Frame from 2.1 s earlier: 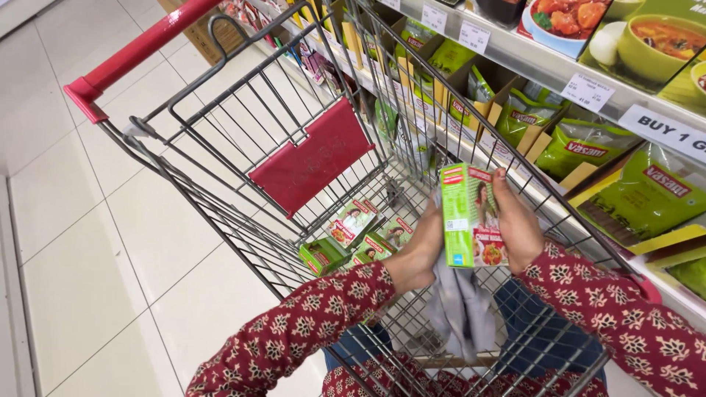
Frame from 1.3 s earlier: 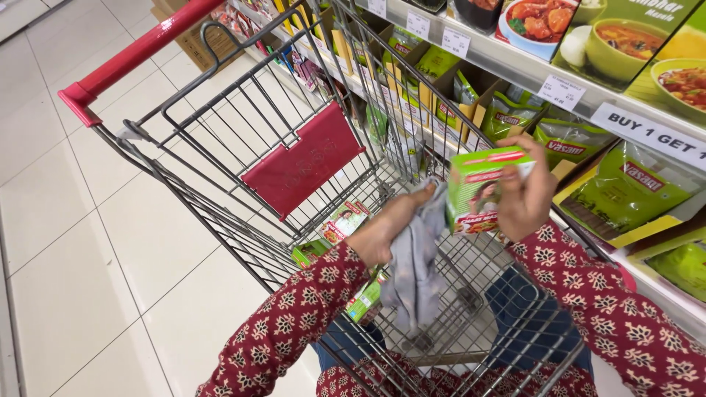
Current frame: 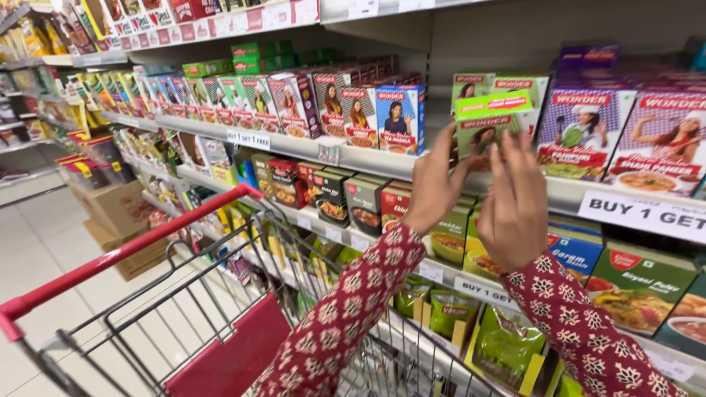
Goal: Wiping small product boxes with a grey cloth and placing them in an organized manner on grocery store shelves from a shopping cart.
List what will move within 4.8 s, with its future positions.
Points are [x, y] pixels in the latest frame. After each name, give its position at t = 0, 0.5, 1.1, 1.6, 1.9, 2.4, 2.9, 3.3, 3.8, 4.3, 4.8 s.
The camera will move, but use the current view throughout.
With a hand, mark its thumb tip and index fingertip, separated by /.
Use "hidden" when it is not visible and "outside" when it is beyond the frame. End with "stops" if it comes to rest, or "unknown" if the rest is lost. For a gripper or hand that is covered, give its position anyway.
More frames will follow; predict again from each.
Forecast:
grey cloth: outside outside outside outside outside outside [320, 383] [321, 379] [354, 376] [339, 361] [383, 395]
green Wonder chaat masala box: [491, 127] [496, 110] [518, 118] hidden hidden hidden hidden hidden hidden hidden hidden
green Wonder chaat masala box: outside outside outside outside outside outside outside outside outside outside [359, 375]
left hand: [473, 155]/[458, 118] [485, 130]/[476, 115] [491, 138]/[486, 129] [395, 312]/[390, 281] outside outside [315, 366]/[321, 342] [317, 364]/[322, 351] [369, 384]/[349, 356] [353, 374]/[340, 357] outside
right hand: [495, 190]/[496, 148] [474, 179]/[497, 128] [463, 185]/[505, 134] [375, 361]/[384, 331] outside outside outside outside outside/[382, 376] outside/[381, 374] [407, 348]/[396, 352]

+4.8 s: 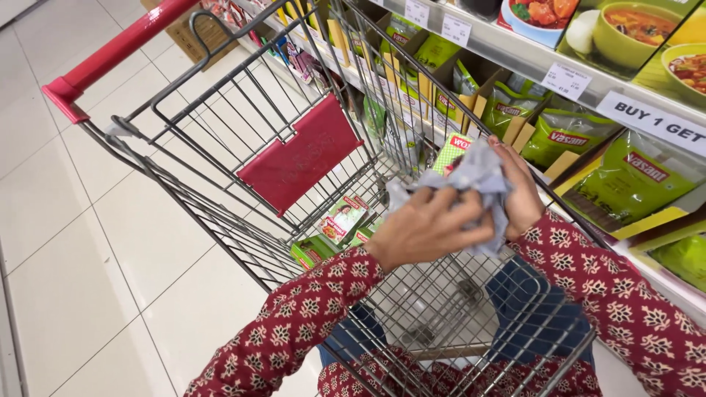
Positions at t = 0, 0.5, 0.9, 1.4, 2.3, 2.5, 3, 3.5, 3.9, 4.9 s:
grey cloth: [477, 187] [434, 211] [447, 254] [445, 244] [514, 391] [514, 391] hidden hidden hidden [405, 270]
green Wonder chaat masala box: [458, 160] [478, 177] [483, 183] [499, 175] outside hidden hidden hidden hidden hidden
left hand: [468, 219]/[477, 208] [430, 153]/[437, 156] [439, 176]/[474, 198] [437, 187]/[452, 208] [582, 98]/[575, 17] outside outside outside outside [397, 239]/[394, 214]
right hand: [500, 141]/[482, 145] [528, 131]/[481, 132] [543, 149]/[521, 145] [514, 173]/[538, 141] outside unknown

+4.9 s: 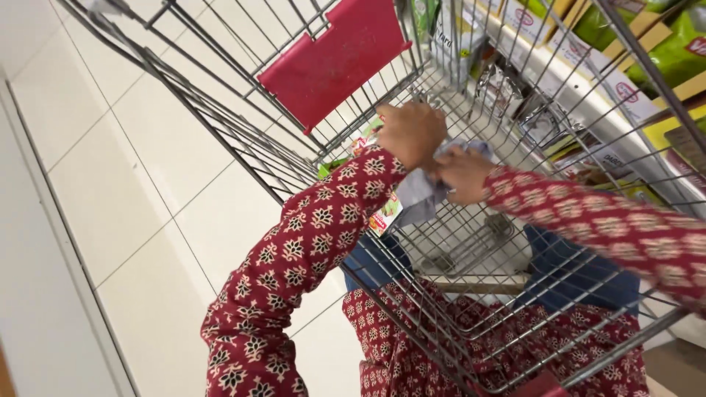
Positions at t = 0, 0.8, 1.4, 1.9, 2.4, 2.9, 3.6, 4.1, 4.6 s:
grey cloth: [428, 187] [422, 112] [562, 45] [477, 153] [551, 97] [561, 98] [525, 248] [464, 192] [545, 242]
green Wonder chaat masala box: [385, 214] [375, 208] [558, 141] [528, 111] [589, 87] [542, 173] [580, 143] [585, 127] hidden
left hand: [429, 150]/[429, 121] [412, 71]/[415, 58] [556, 127]/[585, 73] [503, 64]/[495, 56] [561, 181]/[586, 125] [571, 153]/[577, 86] [531, 157]/[549, 181] [499, 98]/[497, 133] outside
right hand: [453, 196]/[443, 181] [379, 210]/[400, 203] [538, 135]/[556, 97] [524, 132]/[542, 93] [592, 94]/[552, 97] [558, 126]/[523, 128] [651, 110]/[591, 93] [630, 104]/[630, 82] unknown

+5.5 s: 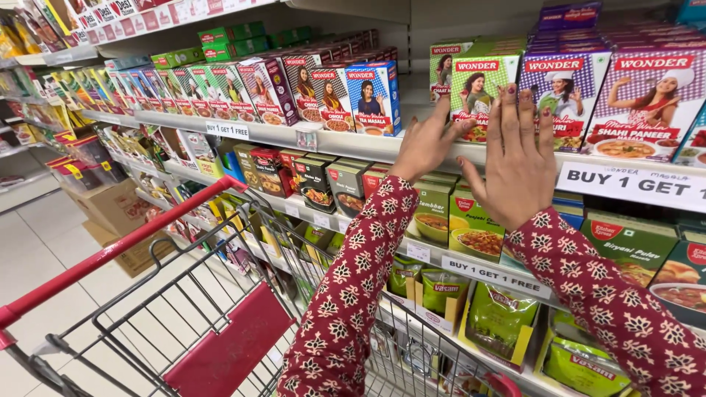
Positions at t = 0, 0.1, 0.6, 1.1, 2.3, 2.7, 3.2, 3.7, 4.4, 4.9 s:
grey cloth: outside outside outside outside [268, 395] [309, 396] [284, 367] [330, 390] outside outside
green Wonder chaat masala box: [482, 99] [485, 98] [489, 114] hidden hidden hidden hidden hidden hidden hidden
green Wonder chaat masala box: outside outside outside outside outside outside [337, 367] [355, 359] [349, 377] [354, 379]
left hand: [468, 121]/[453, 100] [470, 121]/[454, 101] [439, 186]/[419, 146] outside/[326, 376] [305, 348]/[307, 336] [364, 373]/[357, 344] [321, 335]/[306, 309] outside [342, 346]/[354, 343] [386, 387]/outside
right hand: [463, 157]/[502, 98] [465, 156]/[505, 97] [448, 221]/[453, 192] outside outside [368, 371]/[374, 332] [378, 340]/[380, 332] [393, 324]/[372, 336] [389, 333]/[365, 342] [401, 327]/[384, 333]

